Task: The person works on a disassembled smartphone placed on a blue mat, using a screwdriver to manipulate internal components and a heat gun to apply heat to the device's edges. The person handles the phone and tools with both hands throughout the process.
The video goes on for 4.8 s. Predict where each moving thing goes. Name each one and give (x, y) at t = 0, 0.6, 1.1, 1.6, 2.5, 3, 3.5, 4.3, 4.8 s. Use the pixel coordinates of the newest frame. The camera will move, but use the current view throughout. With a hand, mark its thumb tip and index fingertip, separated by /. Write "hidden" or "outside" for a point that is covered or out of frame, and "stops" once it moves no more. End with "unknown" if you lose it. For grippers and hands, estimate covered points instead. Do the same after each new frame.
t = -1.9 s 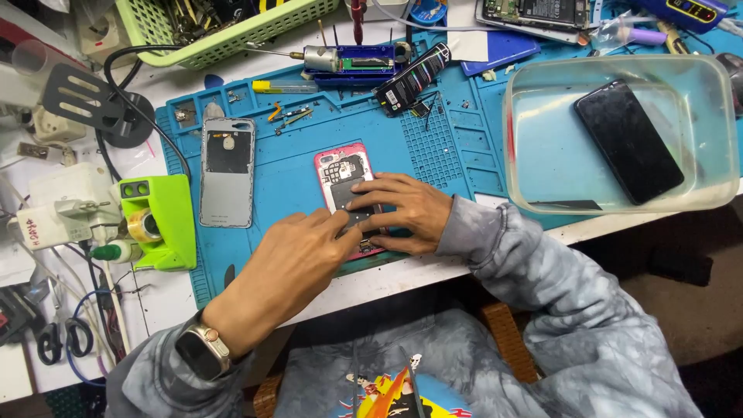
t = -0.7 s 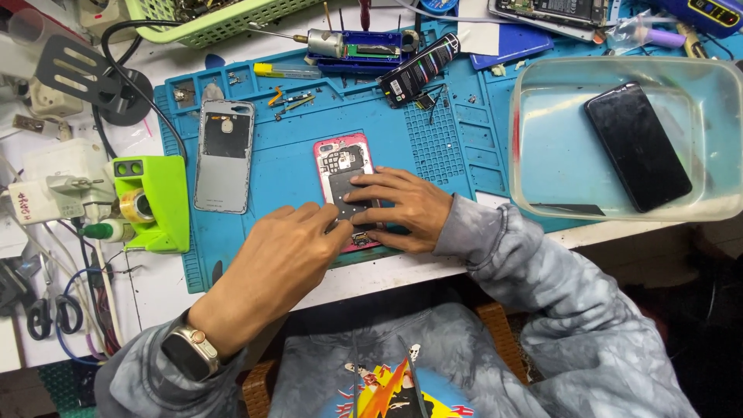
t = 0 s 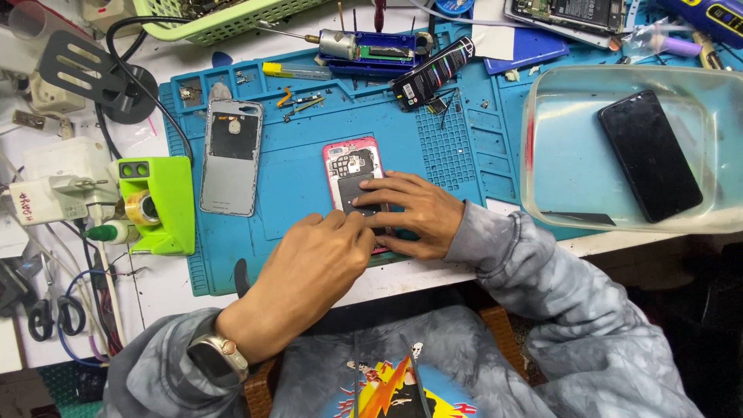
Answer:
left hand: (348, 241)/(357, 243) (337, 230)/(347, 231) (323, 262)/(365, 239) (330, 259)/(362, 241) (318, 201)/(329, 182) (327, 190)/(332, 187) (322, 234)/(318, 235) (328, 241)/(345, 232) (332, 245)/(339, 250)
right hand: (377, 241)/(360, 229) (364, 225)/(357, 212) (373, 221)/(360, 214) (363, 221)/(360, 215) (365, 205)/(372, 203) (362, 198)/(370, 195) (356, 245)/(344, 216) (364, 264)/(339, 221) (363, 256)/(335, 211)

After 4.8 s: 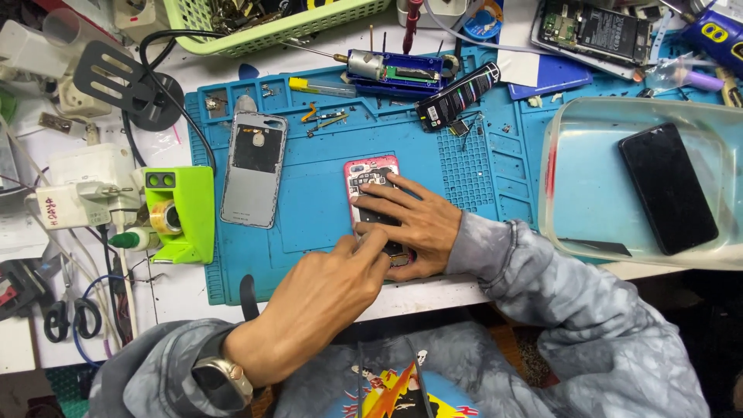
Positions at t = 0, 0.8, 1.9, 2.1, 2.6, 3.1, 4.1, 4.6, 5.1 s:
small silver precision screwdriver: hidden hidden hidden hidden hidden (329, 234) (352, 196) (340, 189) hidden
left hand: (352, 262)/(359, 268) (347, 253)/(356, 249) (340, 247)/(342, 259) (332, 261)/(345, 263) (339, 265)/(354, 257) (336, 241)/(315, 235) (341, 194)/(342, 194) (325, 197)/(322, 196) (320, 171)/(326, 174)
right hand: (380, 274)/(355, 228) (376, 274)/(357, 221) (372, 273)/(353, 220) (371, 275)/(353, 220) (366, 279)/(346, 231) (367, 265)/(350, 221) (376, 194)/(364, 186) (376, 206)/(371, 145) (376, 207)/(371, 148)

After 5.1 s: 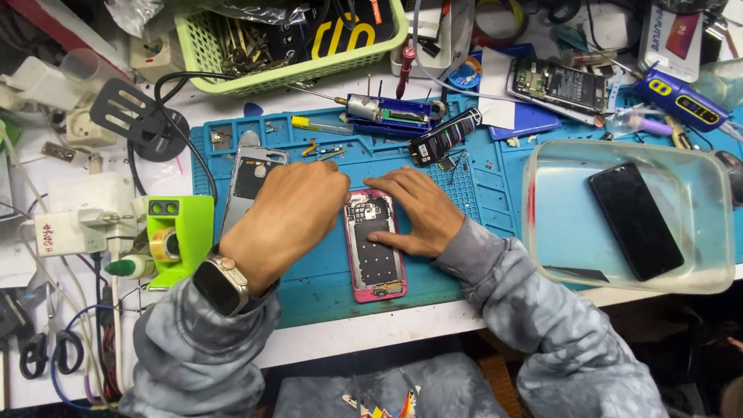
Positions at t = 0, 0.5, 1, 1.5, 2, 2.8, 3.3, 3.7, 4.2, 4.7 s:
left hand: (319, 203)/(325, 206) (325, 198)/(338, 197) (328, 182)/(338, 174) (354, 174)/(362, 168) (333, 180)/(312, 186) (307, 180)/(316, 194) (304, 196)/(310, 213) (314, 203)/(312, 222) (328, 202)/(318, 219) (340, 211)/(352, 210)
right hand: (370, 238)/(366, 183) (364, 233)/(365, 188) (372, 218)/(379, 182) (392, 194)/(384, 180) (396, 189)/(390, 180) (383, 199)/(385, 189) (370, 270)/(358, 198) (373, 279)/(364, 189) (375, 280)/(367, 189) (373, 281)/(368, 196)

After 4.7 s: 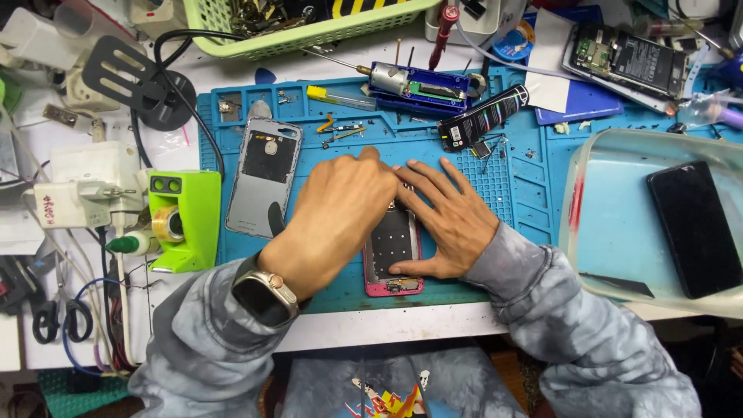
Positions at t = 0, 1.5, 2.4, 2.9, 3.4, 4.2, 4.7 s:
small silver precision screwdriver: hidden hidden hidden (346, 209) (374, 221) hidden hidden
left hand: (356, 197)/(369, 197) (342, 189)/(356, 185) (334, 198)/(349, 185) (344, 208)/(339, 203) (363, 213)/(361, 211) (410, 273)/(389, 270) (388, 274)/(396, 277)
right hand: (387, 275)/(389, 182) (388, 269)/(381, 192) (387, 260)/(380, 192) (399, 218)/(400, 201) (397, 216)/(399, 214) (412, 312)/(372, 226) (407, 303)/(370, 225)

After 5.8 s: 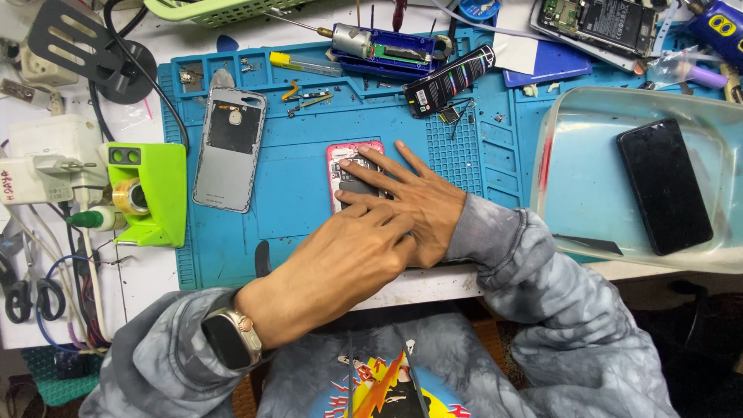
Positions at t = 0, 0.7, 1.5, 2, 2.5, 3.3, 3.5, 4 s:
left hand: (379, 247)/(389, 253) (392, 245)/(403, 253) (367, 237)/(391, 230) (386, 229)/(395, 225) (388, 244)/(397, 250) (379, 246)/(392, 249) (370, 250)/(389, 249) (338, 233)/(326, 221)
right hand: (383, 260)/(337, 195) (384, 253)/(336, 195) (393, 260)/(336, 197) (386, 262)/(338, 196) (384, 262)/(337, 197) (380, 252)/(338, 196) (379, 262)/(338, 196) (382, 281)/(340, 191)

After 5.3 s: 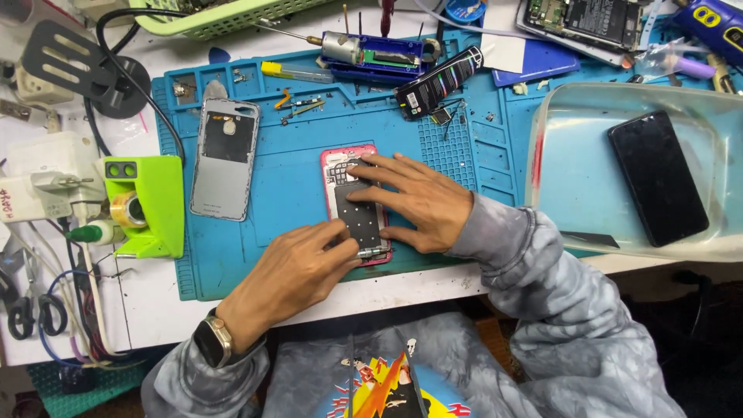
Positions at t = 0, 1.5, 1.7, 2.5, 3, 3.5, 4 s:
left hand: (353, 256)/(351, 260) (353, 261)/(363, 256) (359, 260)/(367, 255) (364, 263)/(372, 254) (367, 265)/(373, 255) (370, 265)/(376, 254) (375, 257)/(382, 248)

